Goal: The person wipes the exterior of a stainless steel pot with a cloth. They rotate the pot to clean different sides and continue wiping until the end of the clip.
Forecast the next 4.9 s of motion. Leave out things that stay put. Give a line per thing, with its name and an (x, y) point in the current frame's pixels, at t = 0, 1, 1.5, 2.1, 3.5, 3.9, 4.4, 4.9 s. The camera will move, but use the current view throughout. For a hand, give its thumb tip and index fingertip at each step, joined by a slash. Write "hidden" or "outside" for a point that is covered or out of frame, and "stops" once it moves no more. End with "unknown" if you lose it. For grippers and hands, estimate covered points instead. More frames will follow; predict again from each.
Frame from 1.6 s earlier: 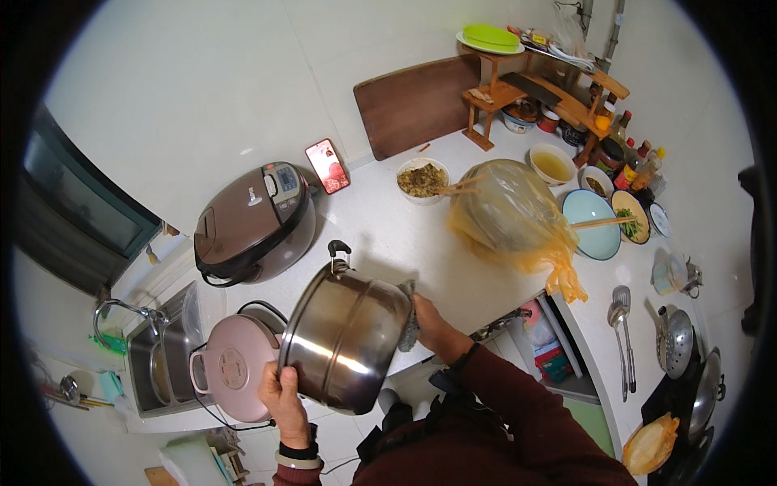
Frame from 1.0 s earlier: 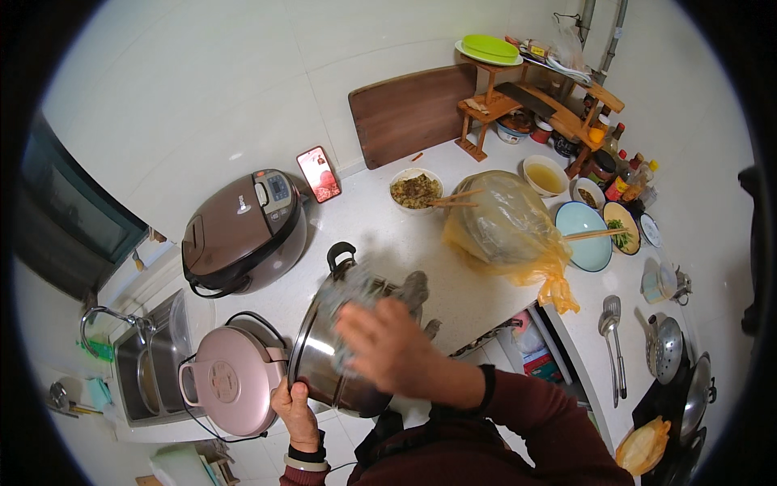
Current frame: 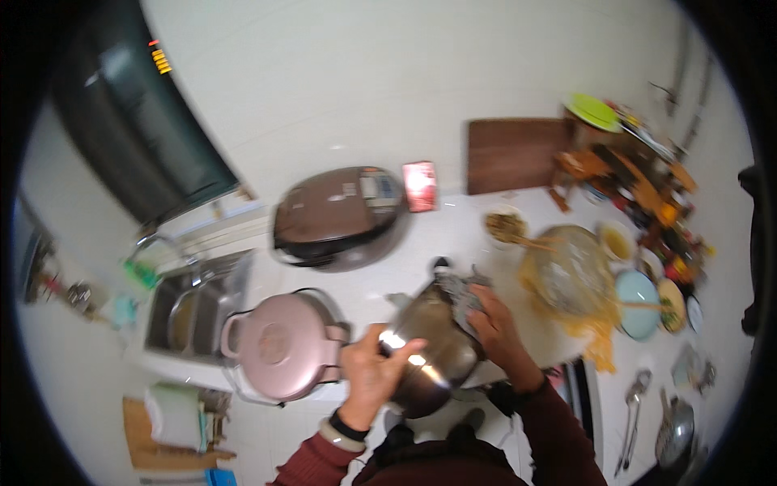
stainless steel pot with black handles: (431, 346) (422, 363) (409, 368) (412, 382) (419, 363) (425, 347) (407, 365) (417, 345)
gray cleaning cloth: (463, 298) (444, 316) (464, 345) (435, 316) (445, 303) (420, 348) (445, 318) (408, 349)
left hand: (421, 342)/(394, 335) (370, 362)/(361, 374) (351, 381)/(345, 388) (343, 391)/(339, 393) (367, 373)/(351, 382) (355, 364)/(351, 375) (338, 382)/(332, 386) (341, 372)/(333, 366)
right hand: (471, 317)/(466, 298) (436, 341)/(433, 315) (456, 328)/(445, 320) (434, 325)/(420, 311) (446, 297)/(440, 294) (382, 386)/(385, 350) (442, 334)/(431, 322) (376, 388)/(380, 349)

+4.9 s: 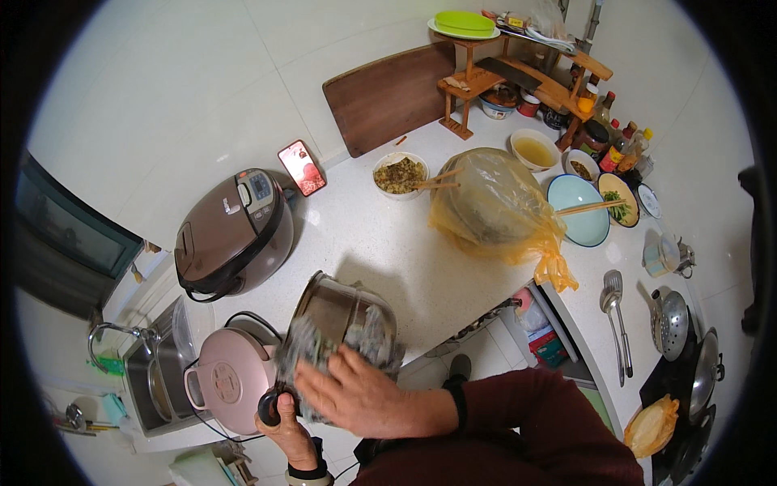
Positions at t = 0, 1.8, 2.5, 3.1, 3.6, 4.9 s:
stainless steel pot with black handles: (342, 340) (339, 370) (348, 350) (346, 354) (342, 358) (323, 333)
gray cleaning cloth: (330, 350) (356, 306) (351, 305) (327, 313) (334, 277) (305, 361)
left hand: (283, 394)/(277, 389) (297, 398)/(289, 393) (298, 395)/(253, 369) (308, 375)/(305, 388) (291, 381)/(291, 404) (267, 381)/(278, 398)
right hand: (319, 400)/(300, 363) (364, 320)/(349, 307) (357, 321)/(342, 309) (338, 330)/(324, 321) (338, 290)/(328, 262) (307, 414)/(281, 389)

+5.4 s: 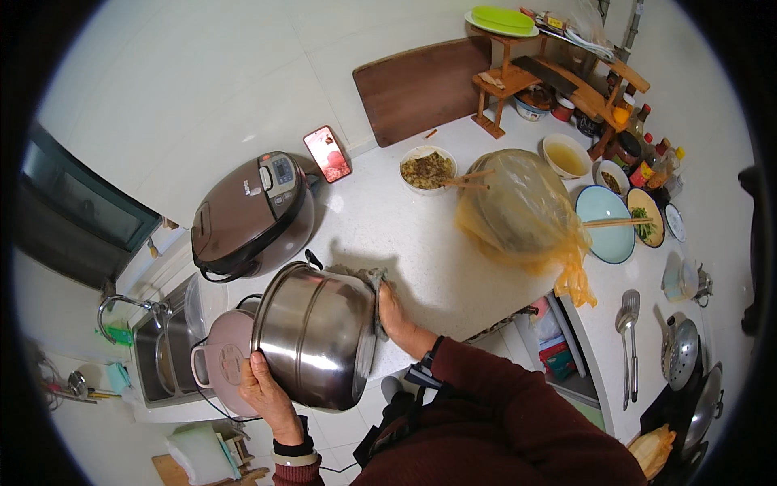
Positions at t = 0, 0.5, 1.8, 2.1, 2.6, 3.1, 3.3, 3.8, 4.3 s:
stainless steel pot with black handles: (314, 337) (306, 327) (318, 313) (321, 332) (333, 312) (332, 330) (331, 314) (337, 333) (337, 331)
gray cleaning cloth: (378, 298) (357, 304) (340, 354) (341, 306) (331, 359) (340, 284) (328, 357) (341, 280) (341, 289)
left hand: (251, 351)/(264, 375) (245, 344)/(259, 367) (273, 336)/(282, 361) (280, 344)/(285, 369) (287, 337)/(288, 362) (288, 350)/(289, 373) (285, 346)/(288, 368) (296, 347)/(296, 369) (302, 351)/(301, 374)
right hand: (375, 282)/(373, 275) (345, 332)/(352, 291) (332, 399)/(321, 393) (331, 307)/(331, 285) (340, 395)/(330, 385) (353, 319)/(345, 302) (341, 398)/(329, 387) (338, 320)/(328, 287) (330, 302)/(316, 268)

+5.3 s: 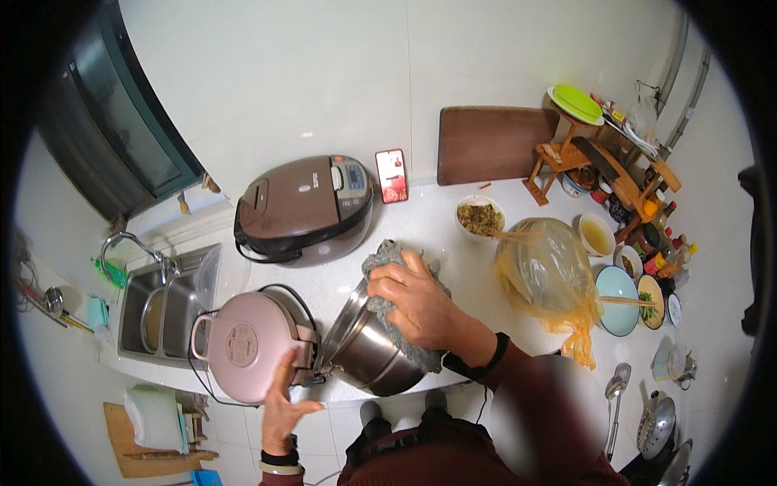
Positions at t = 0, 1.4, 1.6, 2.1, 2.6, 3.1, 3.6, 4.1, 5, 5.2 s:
stainless steel pot with black handles: (379, 340) (393, 319) (387, 319) (383, 315) (381, 310) (388, 303) (392, 303) (394, 299) (405, 297) (401, 298)
gray cleaning cloth: (398, 298) (448, 291) (420, 280) (406, 280) (406, 276) (409, 273) (414, 273) (414, 270) (400, 283) (399, 284)
left hand: (327, 408)/(291, 351) (359, 334)/(351, 336) (365, 328)/(358, 326) (363, 319)/(355, 323) (376, 311)/(364, 316) (382, 301)/(368, 293) (382, 306)/(371, 295) (382, 300)/(369, 300) (362, 302)/(350, 312) (365, 296)/(350, 306)
right hand: (397, 310)/(376, 294) (426, 257)/(428, 246) (415, 283)/(419, 253) (393, 328)/(386, 294) (409, 309)/(398, 276) (414, 293)/(405, 262) (416, 281)/(409, 250) (412, 277)/(409, 245) (384, 328)/(377, 301) (399, 296)/(383, 267)

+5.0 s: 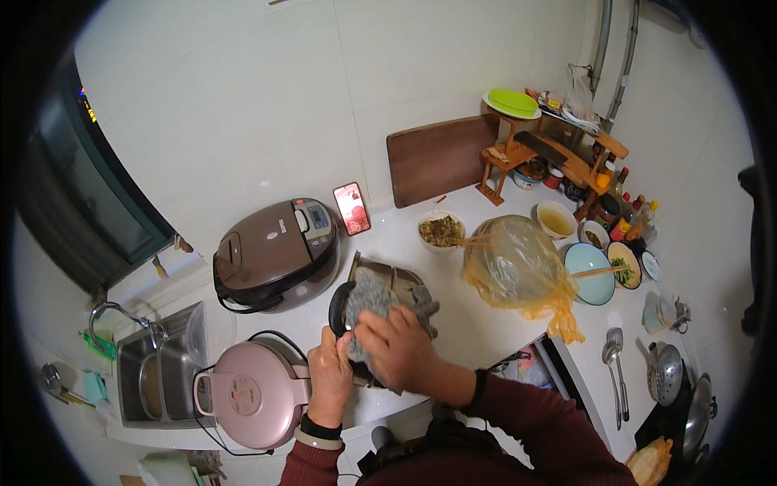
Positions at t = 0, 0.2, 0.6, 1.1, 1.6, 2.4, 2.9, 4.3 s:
stainless steel pot with black handles: (386, 318) (383, 320) (383, 318) (382, 318) (384, 306) (382, 308) (379, 310) (360, 347)
gray cleaning cloth: (379, 306) (379, 308) (377, 308) (386, 303) (376, 324) (386, 296) (384, 298) (370, 341)
left hand: (348, 331)/(339, 342) (349, 325)/(338, 336) (350, 327)/(341, 327) (350, 350)/(347, 341) (347, 341)/(346, 351) (361, 342)/(351, 354) (363, 351)/(353, 356) (325, 374)/(322, 384)
right hand: (374, 350)/(361, 327) (381, 318)/(360, 295) (371, 335)/(350, 318) (377, 310)/(360, 291) (369, 367)/(357, 345) (384, 296)/(363, 273) (378, 302)/(350, 278) (356, 338)/(334, 312)

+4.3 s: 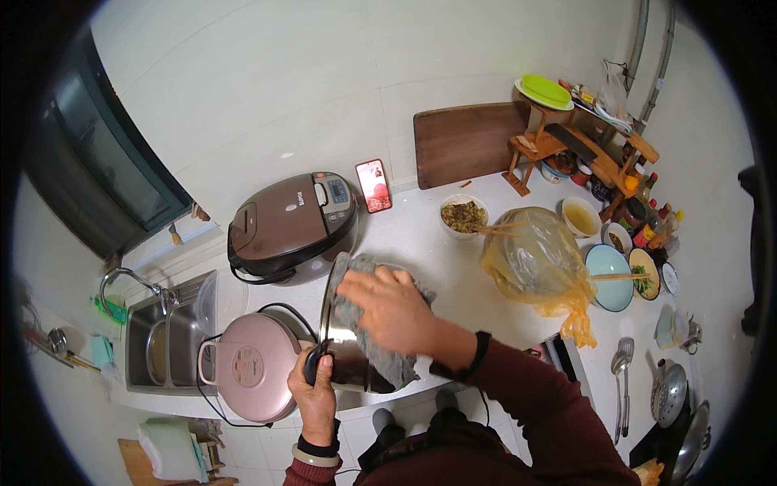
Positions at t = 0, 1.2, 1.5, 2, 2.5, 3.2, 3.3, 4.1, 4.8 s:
stainless steel pot with black handles: (368, 328) (354, 340) (351, 337) (353, 353) (343, 337) (350, 335) (351, 333) (377, 337) (372, 317)
gray cleaning cloth: (379, 322) (357, 310) (350, 324) (401, 311) (403, 349) (377, 307) (376, 307) (402, 316) (374, 325)
left hand: (329, 352)/(326, 362) (324, 394)/(324, 395) (324, 399)/(323, 398) (325, 415)/(323, 410) (322, 393)/(322, 399) (330, 384)/(330, 390) (331, 383)/(330, 389) (356, 396)/(348, 401) (347, 366)/(343, 376)
right hand: (365, 318)/(345, 289) (339, 359)/(319, 322) (343, 379)/(316, 356) (374, 299)/(362, 296) (394, 341)/(386, 326) (352, 283)/(348, 273) (352, 284)/(349, 274) (382, 292)/(373, 275) (376, 373)/(363, 342)

